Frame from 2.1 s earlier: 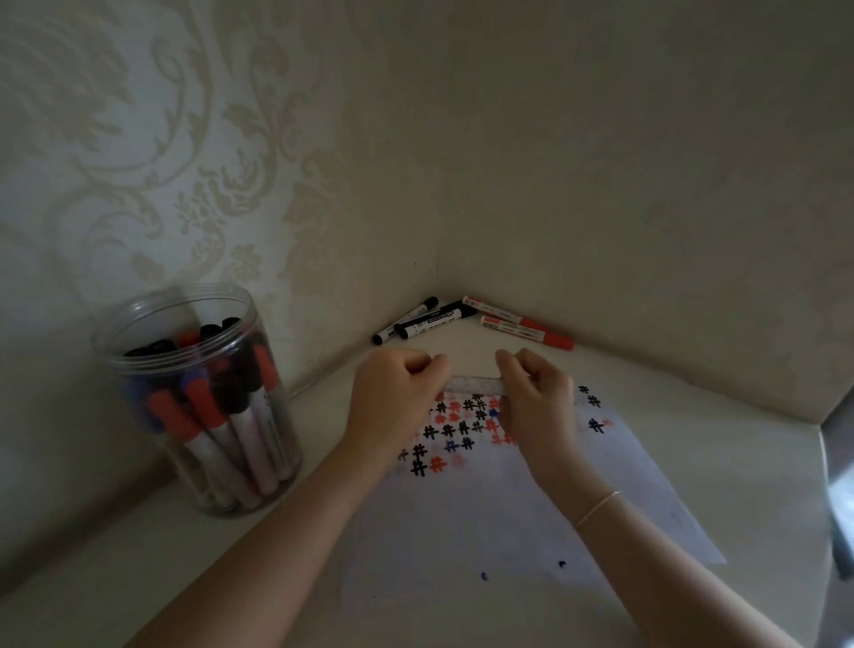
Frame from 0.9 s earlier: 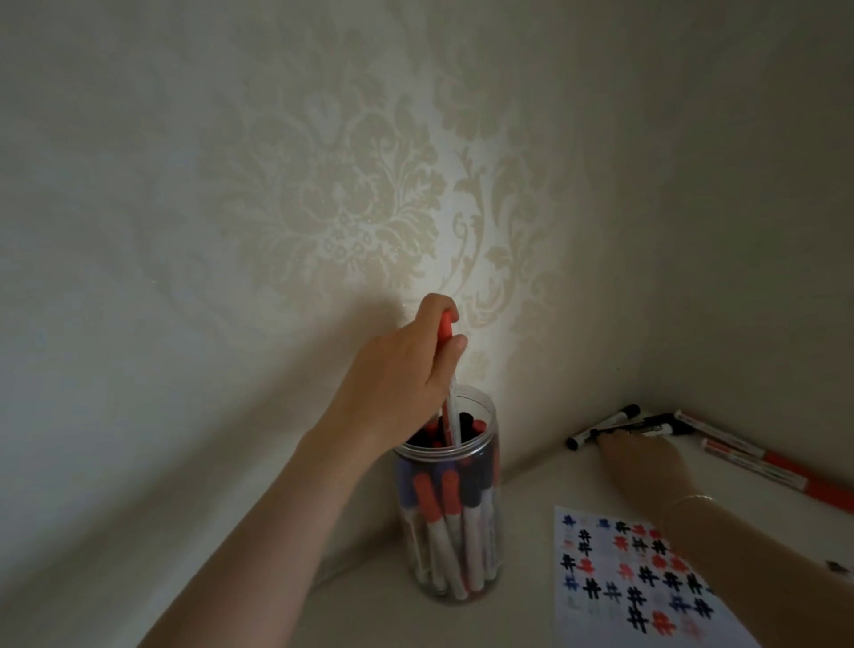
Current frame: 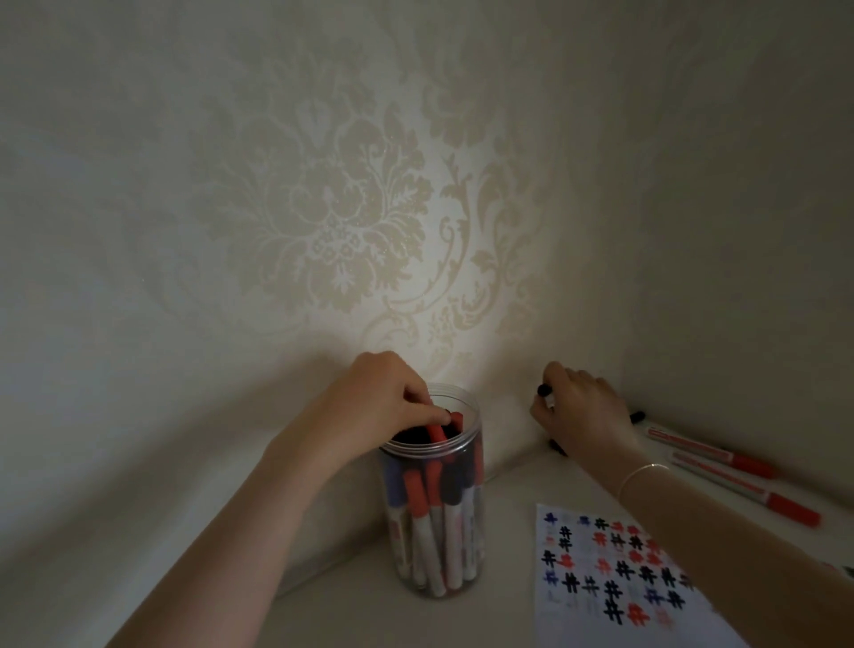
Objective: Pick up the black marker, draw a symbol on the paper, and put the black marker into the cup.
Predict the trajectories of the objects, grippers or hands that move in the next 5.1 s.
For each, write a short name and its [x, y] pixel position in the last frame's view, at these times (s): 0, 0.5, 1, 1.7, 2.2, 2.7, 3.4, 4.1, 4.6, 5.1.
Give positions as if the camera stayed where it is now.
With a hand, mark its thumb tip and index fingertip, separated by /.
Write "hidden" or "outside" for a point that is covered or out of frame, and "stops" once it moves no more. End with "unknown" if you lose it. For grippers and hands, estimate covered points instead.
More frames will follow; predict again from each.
black marker with white barrel: [567, 398] [540, 405] [630, 406] [701, 525] [660, 503] [770, 553] [741, 558] [737, 560] [771, 562] [743, 560]
red marker: [747, 488] [747, 517] [681, 505] [679, 507] [617, 500] [638, 507] stops
black marker cap: hidden hidden hidden [615, 530] [615, 557] [610, 554] [608, 552] [613, 555] [606, 552] [624, 552]
left hand: [451, 416]/[442, 417] [464, 403]/[459, 418] [623, 434]/[624, 448] [633, 532]/[655, 509] [638, 557]/[656, 543] [643, 561]/[652, 548] [640, 559]/[634, 525] [639, 558]/[634, 521] [640, 561]/[628, 534] [656, 577]/[644, 547]
right hand: [550, 408]/[558, 403] [544, 368]/[553, 372] [614, 365]/[634, 373] [706, 524]/[688, 491] [643, 499]/[620, 469] [686, 520]/[707, 551] [691, 559]/[722, 579] [684, 562]/[720, 585] [689, 531]/[715, 557] [718, 527]/[742, 555]

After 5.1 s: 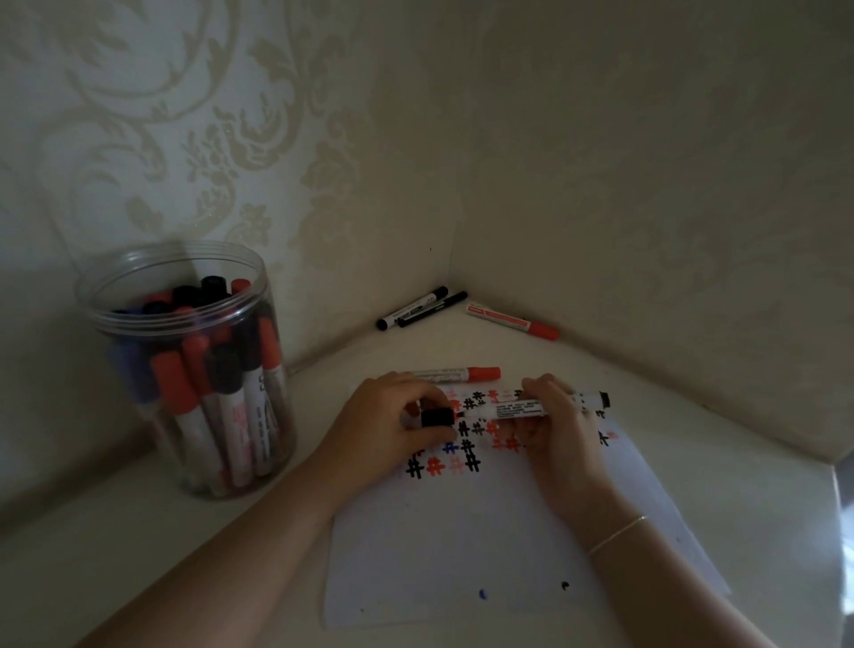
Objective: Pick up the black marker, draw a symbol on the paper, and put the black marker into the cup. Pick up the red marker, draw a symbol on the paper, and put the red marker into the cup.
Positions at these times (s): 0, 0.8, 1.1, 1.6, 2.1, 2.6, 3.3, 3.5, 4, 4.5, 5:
black marker with white barrel: [531, 406] [475, 397] [477, 325] [72, 94] [184, 229] [184, 310] hidden hidden hidden hidden hidden
red marker: [448, 375] [448, 375] [448, 375] [432, 381] [361, 263] [332, 214] [419, 246] [446, 261] [503, 314] [576, 355] [570, 415]
left hand: [463, 434]/[455, 409] [449, 375]/[439, 402] [468, 289]/[435, 319] outside [192, 145]/[168, 145] [184, 267]/[177, 286] [392, 270]/[363, 226] [431, 284]/[408, 264] [500, 321]/[497, 352] [437, 377]/[452, 338] [480, 477]/[480, 398]
right hand: [516, 382]/[531, 402] [512, 370]/[500, 403] [523, 303]/[513, 338] [441, 377]/[426, 354] [364, 282]/[373, 276] [302, 216]/[310, 218] [369, 220]/[384, 259] [391, 245]/[405, 271] [469, 306]/[484, 319] [556, 326]/[542, 346] [514, 410]/[527, 428]

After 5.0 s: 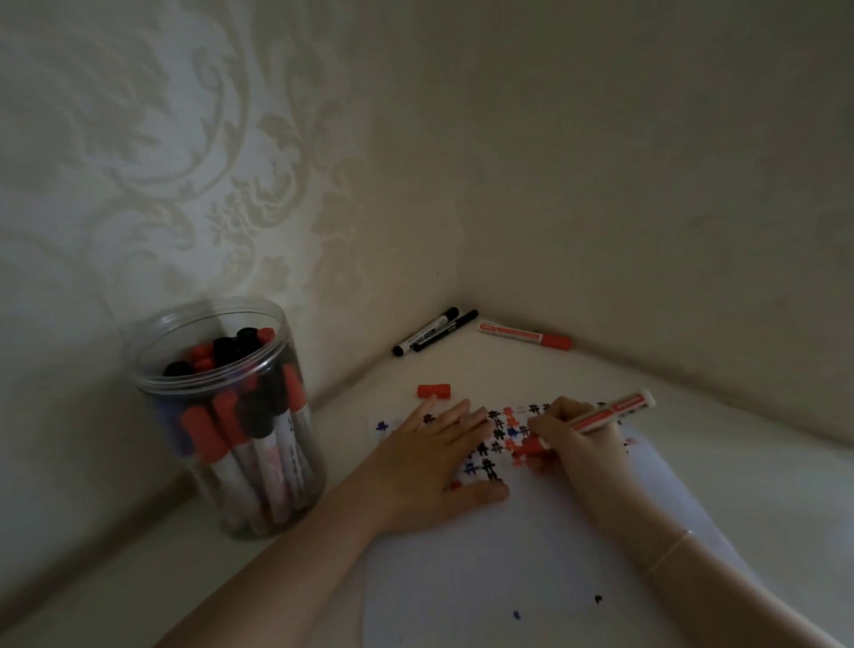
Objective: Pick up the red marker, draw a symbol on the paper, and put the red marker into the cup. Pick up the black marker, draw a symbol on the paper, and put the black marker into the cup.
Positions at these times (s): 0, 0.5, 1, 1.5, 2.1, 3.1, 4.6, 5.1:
red marker: [587, 422] [564, 426] [567, 421] [567, 423] [582, 401] [520, 418] [205, 272] [205, 281]
red marker cap: [434, 391] [434, 391] [434, 391] [434, 391] [437, 409] [469, 427] hidden hidden
left hand: [504, 490]/[497, 413] [503, 516]/[495, 413] [504, 515]/[494, 411] [503, 515]/[494, 410] [442, 402]/[442, 375] [493, 418]/[506, 422] [226, 193]/[213, 204] [208, 188]/[206, 201]
right hand: [532, 421]/[546, 438] [521, 433]/[539, 450] [527, 429]/[547, 444] [525, 430]/[542, 447] [557, 380]/[542, 386] [545, 371]/[547, 411] [414, 345]/[398, 326] [403, 343]/[397, 346]

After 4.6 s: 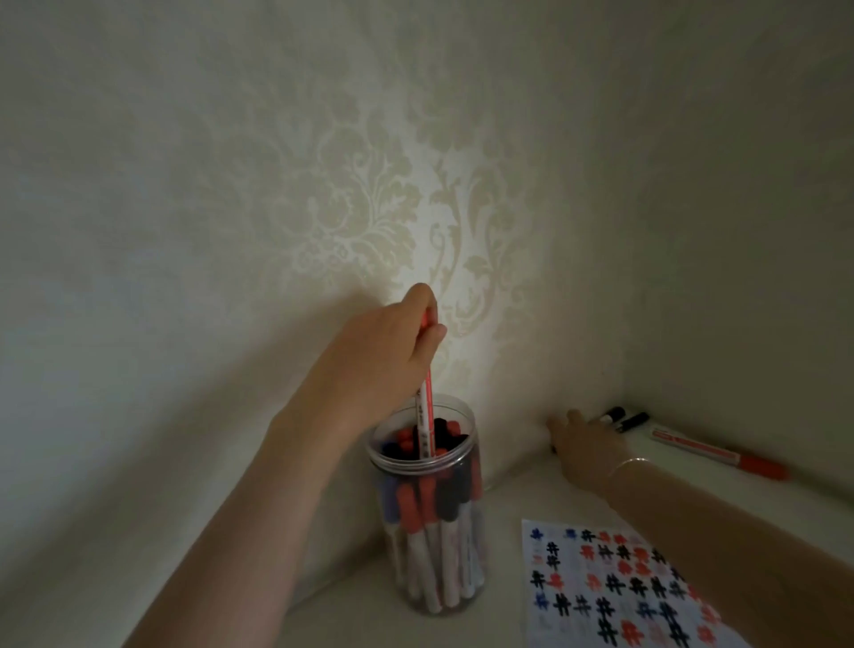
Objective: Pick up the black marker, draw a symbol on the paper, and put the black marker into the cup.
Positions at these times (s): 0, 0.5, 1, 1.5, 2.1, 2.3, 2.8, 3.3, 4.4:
red marker: [426, 381] [425, 387] [421, 380] [400, 389] [372, 402] [386, 415] [380, 417] [352, 414] [402, 469]
black marker with white barrel: [595, 426] [595, 436] [503, 380] [435, 394] [424, 435] [425, 435] [415, 434] [413, 440] [427, 429]
clear plastic jar of markers: [428, 508] [428, 508] [428, 508] [422, 514] [410, 552] stops
left hand: [444, 323]/[434, 330] [434, 321]/[430, 328] [419, 312]/[416, 320] [418, 328]/[413, 333] [375, 320]/[386, 325] [392, 334]/[404, 340] [381, 335]/[388, 344] [339, 328]/[350, 333] [406, 420]/[428, 414]
right hand: [576, 445]/[559, 423] [565, 441]/[557, 442] [474, 348]/[475, 346] [443, 423]/[443, 418] [415, 478]/[403, 464] [412, 467]/[433, 453] [411, 460]/[409, 457] [396, 465]/[373, 457] [414, 464]/[422, 454]

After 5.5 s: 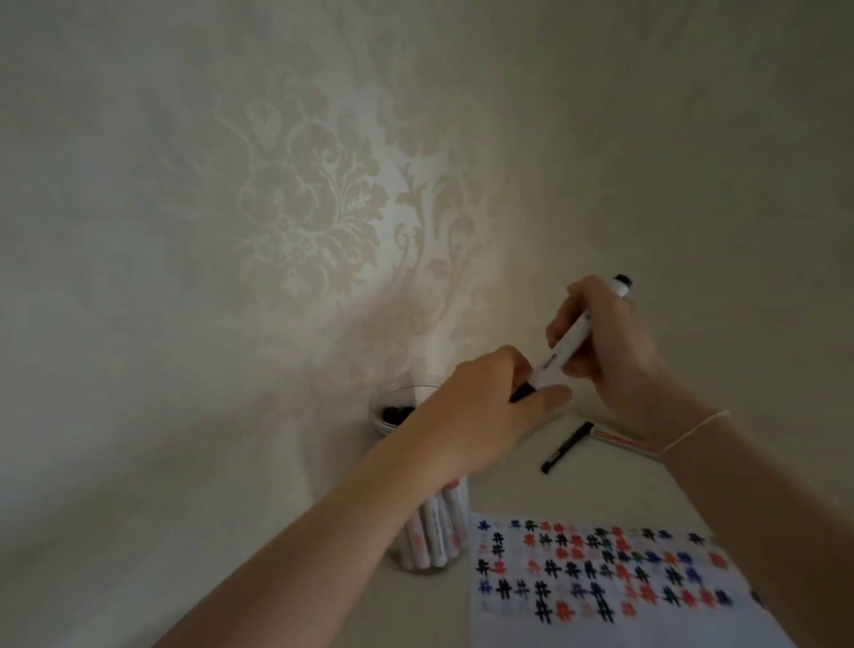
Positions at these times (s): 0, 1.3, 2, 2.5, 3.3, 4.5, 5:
black marker with white barrel: [570, 342] [720, 538] [709, 558] [710, 556] [725, 536] [712, 547] [656, 515]
black marker cap: hidden [600, 528] [600, 528] [600, 528] [604, 526] [619, 537] hidden
left hand: [564, 387]/[536, 382] outside/[626, 547] outside/[608, 539] outside/[611, 540] [593, 529]/[608, 486] [635, 551]/[637, 526] [611, 498]/[595, 538]
right hand: [568, 288]/[564, 322] [656, 544]/[671, 564] [654, 565]/[674, 581] [655, 564]/[673, 576] [681, 505]/[671, 503] [685, 528]/[701, 542] [701, 490]/[710, 535]

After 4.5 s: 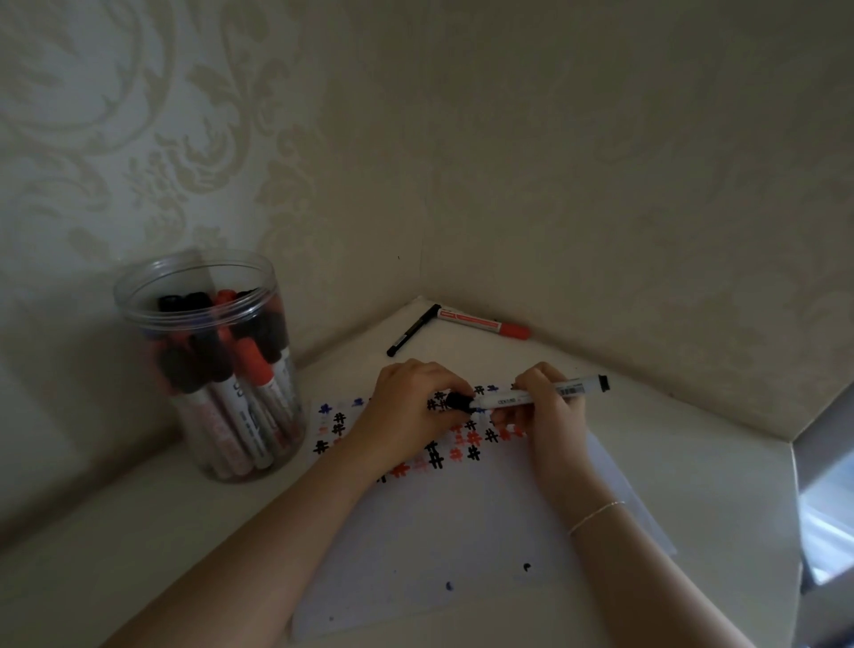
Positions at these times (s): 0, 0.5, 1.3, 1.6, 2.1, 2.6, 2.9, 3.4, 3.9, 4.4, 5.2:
black marker with white barrel: [534, 394] [491, 375] [460, 298] [300, 122] [187, 194] [163, 189] [193, 211] [148, 203] [66, 203] [89, 230] [74, 242]
thin black marker: [414, 330] [414, 330] [414, 330] [414, 330] [397, 325] [294, 191] [274, 193] [286, 277] [272, 288] [269, 286] [261, 283]
clear plastic jar of markers: [216, 367] [216, 367] [216, 367] [216, 367] [216, 367] [216, 367] [216, 367] [208, 375] [189, 391] [194, 395] [205, 395]
left hand: [472, 410]/[476, 389] [453, 367]/[437, 405] [439, 273]/[427, 267] [270, 28]/outside [179, 115]/[172, 74] [159, 123]/[157, 82] [210, 155]/[202, 112] [155, 147]/[147, 100] [43, 111]/[48, 47] [77, 146]/[87, 88] [55, 161]/[77, 118]
right hand: [515, 382]/[525, 392] [529, 346]/[533, 385] [509, 306]/[499, 315] [349, 196]/[338, 256] [403, 360]/[391, 351] [281, 136]/[289, 151] [253, 135]/[249, 143] [228, 291]/[249, 288] [234, 315]/[217, 307] [212, 305]/[230, 311] [204, 309]/[206, 308]

